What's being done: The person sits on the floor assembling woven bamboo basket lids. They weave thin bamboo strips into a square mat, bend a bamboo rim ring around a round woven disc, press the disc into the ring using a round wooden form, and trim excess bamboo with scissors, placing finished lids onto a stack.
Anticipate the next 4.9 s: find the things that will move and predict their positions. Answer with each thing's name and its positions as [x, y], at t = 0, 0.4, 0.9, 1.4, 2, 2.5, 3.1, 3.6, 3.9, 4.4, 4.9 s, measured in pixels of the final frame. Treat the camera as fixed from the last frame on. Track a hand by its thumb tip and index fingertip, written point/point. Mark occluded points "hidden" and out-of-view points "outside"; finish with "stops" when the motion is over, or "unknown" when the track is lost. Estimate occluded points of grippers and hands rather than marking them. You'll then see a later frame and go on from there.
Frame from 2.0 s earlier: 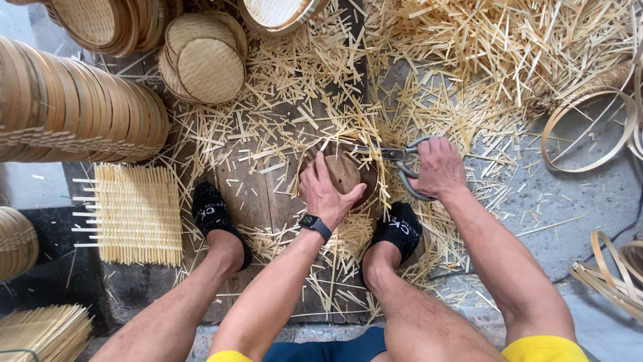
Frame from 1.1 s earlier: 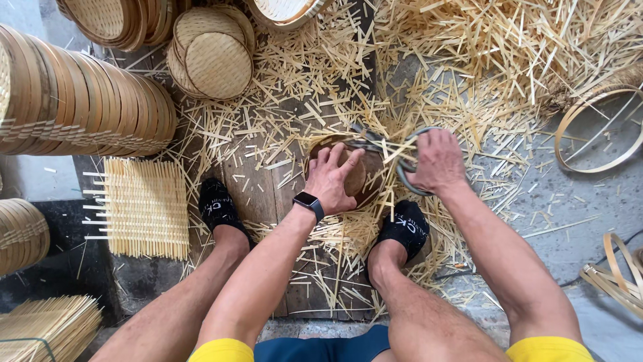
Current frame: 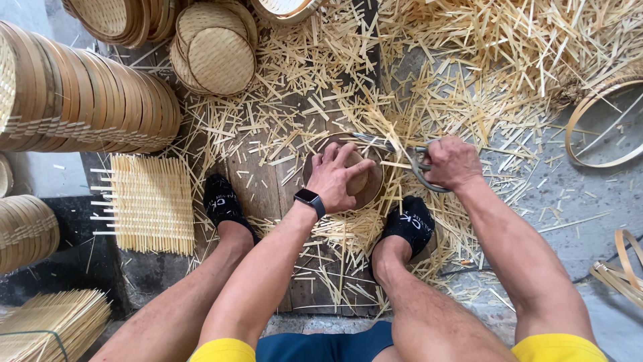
large scissors: [400, 149] [390, 147] [470, 119] stops
round wooden form: [345, 173] [342, 176] [349, 172] [353, 176] [352, 177] [349, 174] [370, 166] [401, 168] [421, 165] [414, 163] [411, 160]
round woven bamboo lid: [345, 173] [342, 176] [349, 171] [354, 175] [353, 176] [350, 174] [359, 158] [325, 154] [327, 146] [302, 114] outside
left hand: [349, 200]/[372, 165] [339, 204]/[373, 179] [353, 153]/[326, 128] [350, 132]/[343, 130] [323, 168]/[317, 165] [337, 198]/[336, 193] [342, 188]/[335, 164] [281, 149]/[298, 155] [296, 169]/[295, 157] [276, 160]/[293, 153] outside/[5, 88]
right hand: [423, 154]/[436, 153] [413, 151]/[424, 148] [448, 150]/[470, 132] [379, 157]/[384, 159] [383, 179]/[384, 181] [378, 188]/[380, 189] [365, 189]/[385, 156] [425, 178]/[405, 155] [456, 174]/[425, 168] [443, 172]/[420, 159] [442, 163]/[419, 158]

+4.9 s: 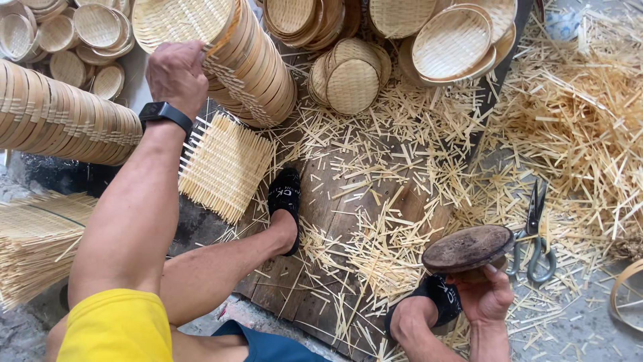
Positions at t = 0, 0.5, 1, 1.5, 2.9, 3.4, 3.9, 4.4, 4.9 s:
round wooden form: [467, 250] [463, 248] [429, 212] [424, 219] hidden hidden hidden hidden hidden
round woven bamboo lid: [185, 14] [189, 14] [195, 36] stops
woven bamboo mat with long strips: [226, 167] [226, 167] [226, 167] [224, 161] [409, 217] [405, 222] [402, 224] [417, 228] [417, 228]
bamboo rim ring: [633, 296] [633, 296] [633, 296] [633, 296] [633, 296] [633, 296] [633, 296] [577, 318] [596, 340]
bamboo rim ring: hidden hidden hidden hidden hidden hidden outside [599, 331] [562, 337]
left hand: [193, 54]/[203, 50] [203, 56]/[210, 49] [253, 108]/[262, 89] [255, 188]/[238, 174] [375, 203]/[363, 186] [372, 209]/[358, 174] [370, 259]/[398, 231] outside/[489, 299] outside/[455, 303]
right hand: [494, 267]/[473, 252] [489, 262]/[468, 248] [437, 226]/[431, 206] [448, 242]/[440, 239] [432, 234]/[440, 227] [429, 237]/[436, 234] [514, 265]/[522, 270] [540, 318]/[540, 321] outside

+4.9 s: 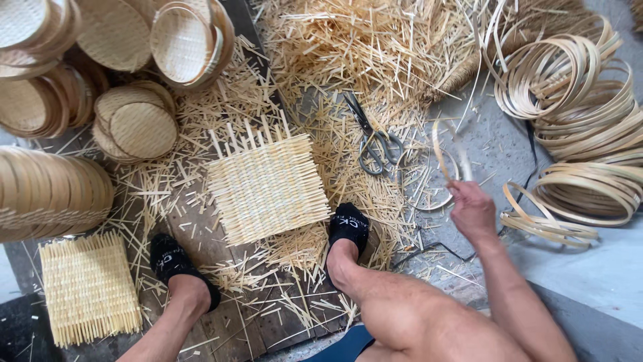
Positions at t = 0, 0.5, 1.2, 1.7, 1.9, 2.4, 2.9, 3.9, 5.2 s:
bamboo rim ring: [450, 156] [334, 175] [276, 154] [287, 166] [290, 171] [277, 172] [282, 181] [283, 180] [288, 191]
left hand: [219, 275]/[209, 218] [252, 163]/[269, 150] [170, 150]/[187, 143] [208, 147]/[209, 168] [206, 151]/[197, 178] [213, 170]/[212, 171] [238, 183]/[232, 179] [238, 187]/[235, 184] [260, 144]/[263, 145]
right hand: [453, 190]/[447, 184] [393, 169]/[377, 170] [309, 84]/[292, 115] [311, 120]/[311, 153] [304, 127]/[328, 151] [304, 156]/[306, 151] [302, 164]/[303, 156] [298, 161]/[301, 155] [258, 146]/[257, 142]

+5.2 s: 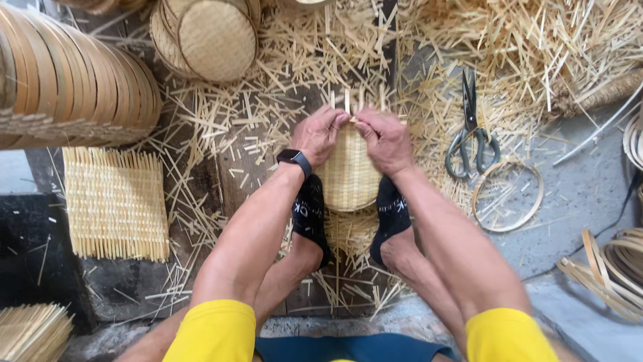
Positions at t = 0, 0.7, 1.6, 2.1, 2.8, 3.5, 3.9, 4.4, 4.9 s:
large scissors: [470, 127] [470, 127] [472, 137] [436, 197] [417, 158] [428, 158] [419, 159] [421, 158] [400, 149]
left hand: [350, 112]/[349, 111] [356, 150]/[338, 123] [356, 196]/[377, 142] [375, 175]/[337, 125] [374, 176]/[341, 130] [370, 184]/[352, 132] [372, 184]/[332, 134] [361, 193]/[348, 136] [344, 203]/[364, 147]
right hand: [353, 119]/[351, 111] [474, 100]/[482, 121] [449, 170]/[472, 151] [412, 207]/[435, 187] [411, 169]/[437, 158] [421, 163]/[441, 156] [408, 174]/[437, 150] [415, 163]/[437, 154] [418, 158]/[428, 145]

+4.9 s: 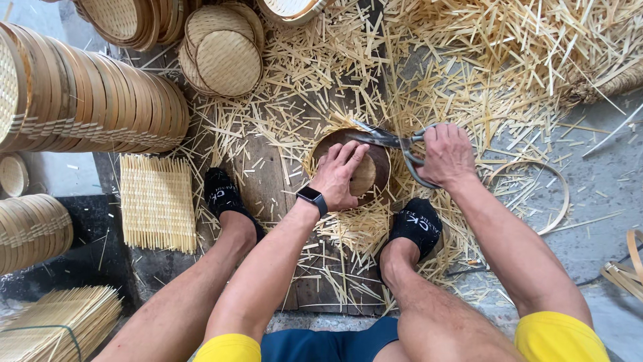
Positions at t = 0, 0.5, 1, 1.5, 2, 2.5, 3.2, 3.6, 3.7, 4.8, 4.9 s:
large scissors: [398, 143] [396, 143] [398, 147] [402, 147] [393, 144] [395, 144] [397, 148] [405, 147] [412, 144] [454, 121] [457, 125]
left hand: [351, 201]/[366, 145] [362, 189]/[354, 138] [346, 200]/[368, 153] [367, 185]/[343, 142] [367, 187]/[347, 142] [352, 199]/[362, 151] [357, 198]/[360, 148] [363, 197]/[361, 148] [365, 197]/[362, 148] [367, 201]/[359, 151] [359, 166]/[333, 132]
right hand: [425, 154]/[435, 141] [407, 158]/[433, 140] [411, 161]/[433, 142] [417, 164]/[437, 144] [412, 158]/[430, 142] [415, 144]/[428, 142] [413, 166]/[433, 146] [420, 155]/[440, 159] [422, 155]/[443, 149] [443, 141]/[479, 135] [445, 157]/[480, 133]

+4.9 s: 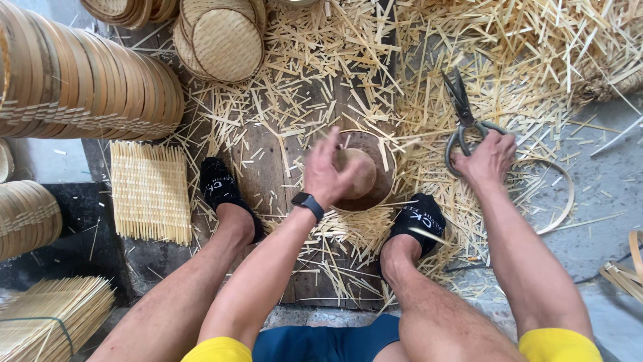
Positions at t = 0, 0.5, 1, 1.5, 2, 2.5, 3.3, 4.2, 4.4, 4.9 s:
round wooden form: [353, 171] [360, 174] [356, 174] [355, 163] [355, 163] [379, 165] [419, 169] [352, 146] [360, 162] [369, 159]
woven bamboo mat with long strips: [353, 171] [360, 174] [357, 173] [356, 164] [355, 163] [371, 153] [322, 139] outside outside outside
left hand: [362, 160]/[336, 123] [362, 126]/[354, 123] [327, 156]/[320, 152] [319, 158]/[321, 157] [340, 185]/[337, 178] [358, 175]/[349, 147] [278, 145]/[287, 138] [12, 33]/[25, 35] outside outside
right hand: [450, 152]/[487, 128] [390, 158]/[394, 158] [390, 176]/[394, 172] [391, 172]/[390, 171] [383, 180]/[386, 180] [375, 175]/[388, 156] [445, 183]/[422, 161] [382, 153]/[368, 150] [412, 147]/[384, 154] [411, 150]/[396, 164]

